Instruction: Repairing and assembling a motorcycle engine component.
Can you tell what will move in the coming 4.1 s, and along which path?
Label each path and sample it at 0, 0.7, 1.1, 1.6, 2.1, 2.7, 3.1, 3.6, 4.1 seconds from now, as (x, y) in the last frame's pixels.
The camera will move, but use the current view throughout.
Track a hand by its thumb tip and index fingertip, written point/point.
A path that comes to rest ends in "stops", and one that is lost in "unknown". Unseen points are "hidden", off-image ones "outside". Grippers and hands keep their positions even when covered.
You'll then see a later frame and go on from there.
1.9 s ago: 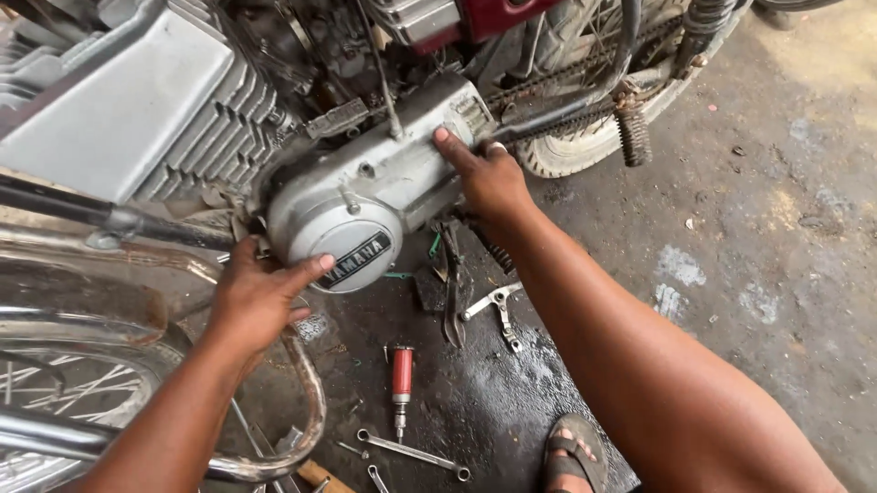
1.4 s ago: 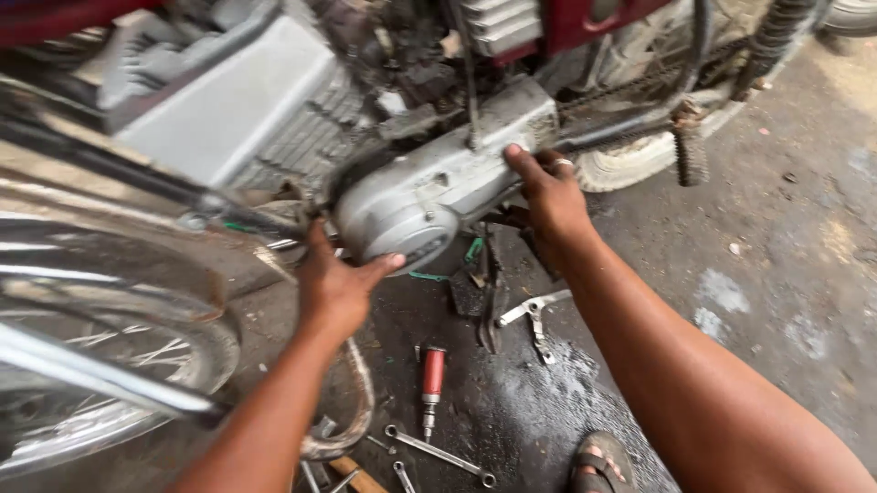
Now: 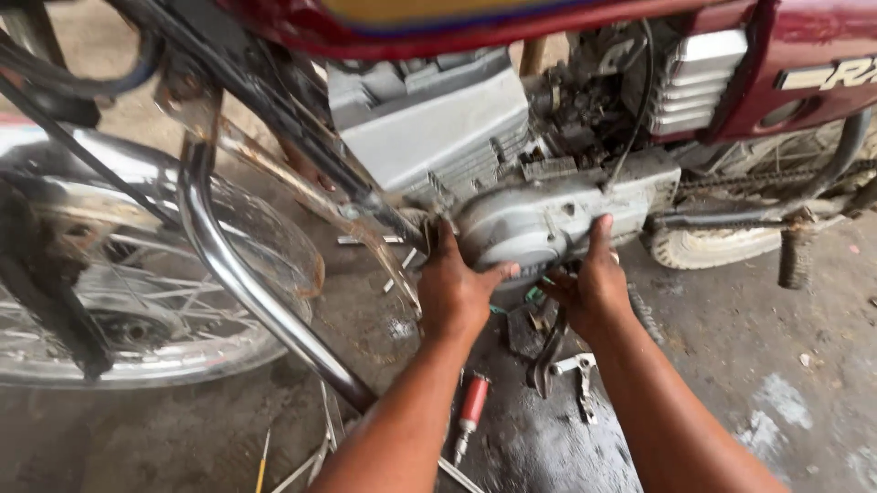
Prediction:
long steel bolt: hidden hidden hidden hidden (573, 319) (596, 232) (589, 222) (585, 218) hidden
left hand: (514, 268)/(437, 220) (512, 268)/(435, 217) (504, 264)/(428, 210) (510, 246)/(469, 222) (562, 307)/(539, 342) (523, 295)/(498, 296) (515, 291)/(488, 293) (517, 271)/(479, 293) (518, 262)/(482, 279)
right hand: (604, 217)/(582, 234) (515, 349)/(515, 352) (424, 492)/(430, 484) (461, 492)/(461, 473) (616, 330)/(612, 334) (611, 254)/(608, 257) (598, 239)/(596, 238) (587, 220)/(599, 220) (587, 215)/(593, 227)

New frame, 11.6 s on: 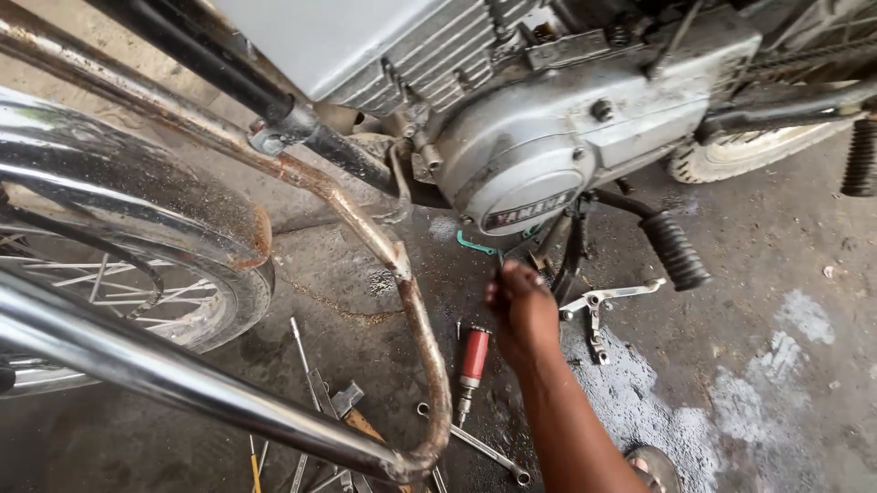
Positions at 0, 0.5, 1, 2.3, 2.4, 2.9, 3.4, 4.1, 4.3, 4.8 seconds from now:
pink rag: hidden hidden (487, 490) (480, 481) (487, 482) (495, 488) outside outside outside outside
right hand: (509, 268)/(505, 269) (529, 215)/(524, 211) (525, 214)/(521, 203) (524, 214)/(516, 204) (524, 208)/(516, 199) (515, 201)/(509, 196) (524, 197)/(516, 189) (517, 195)/(505, 193) stops

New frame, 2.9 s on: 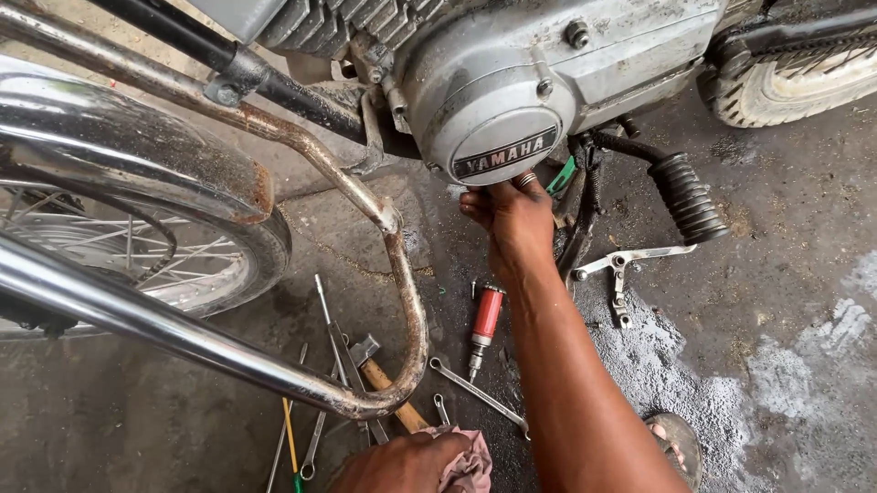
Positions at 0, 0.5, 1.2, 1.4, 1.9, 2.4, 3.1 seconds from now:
pink rag: (466, 460) (466, 466) (453, 467) (452, 471) (446, 479) stops
left hand: (466, 485)/(464, 442) (462, 492)/(463, 446) (440, 486)/(443, 458) (436, 481)/(445, 438) (426, 484)/(436, 447) (426, 477)/(433, 449) (430, 476)/(424, 467)

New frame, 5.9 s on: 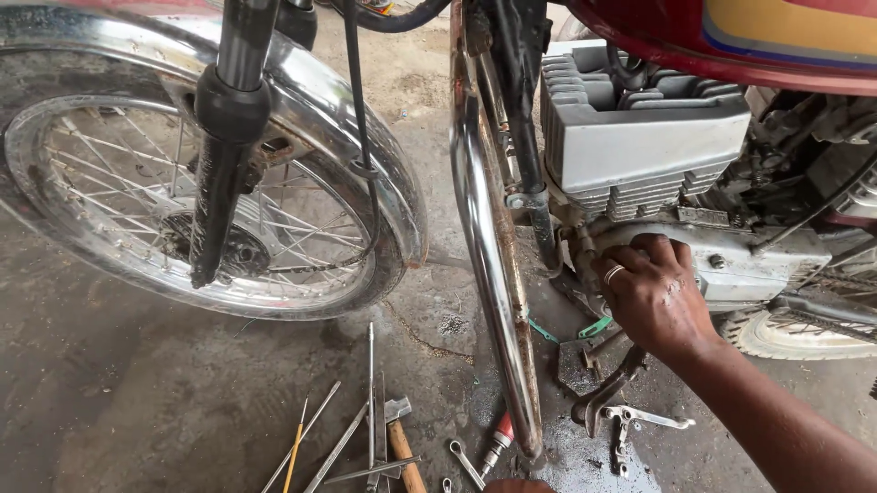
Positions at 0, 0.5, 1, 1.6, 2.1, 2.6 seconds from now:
T-handle socket wrench: (371, 404) (371, 404) (371, 404) (354, 392) (324, 427) hidden
right hand: (604, 278)/(598, 265) (588, 254)/(596, 241) (590, 255)/(589, 248) (571, 253)/(576, 246) (608, 317)/(620, 289) outside/(605, 482)

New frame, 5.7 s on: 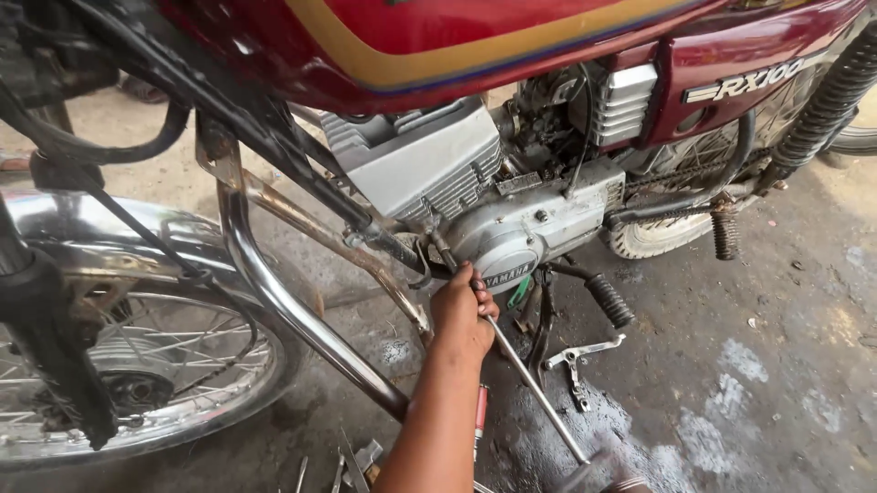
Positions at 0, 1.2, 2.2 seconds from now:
T-handle socket wrench: (518, 367) (517, 371) (521, 419)
left hand: (466, 263)/(473, 277) (462, 259)/(470, 274) (513, 365)/(510, 361)
right hand: (632, 464)/(655, 416) (624, 466)/(641, 445) outside

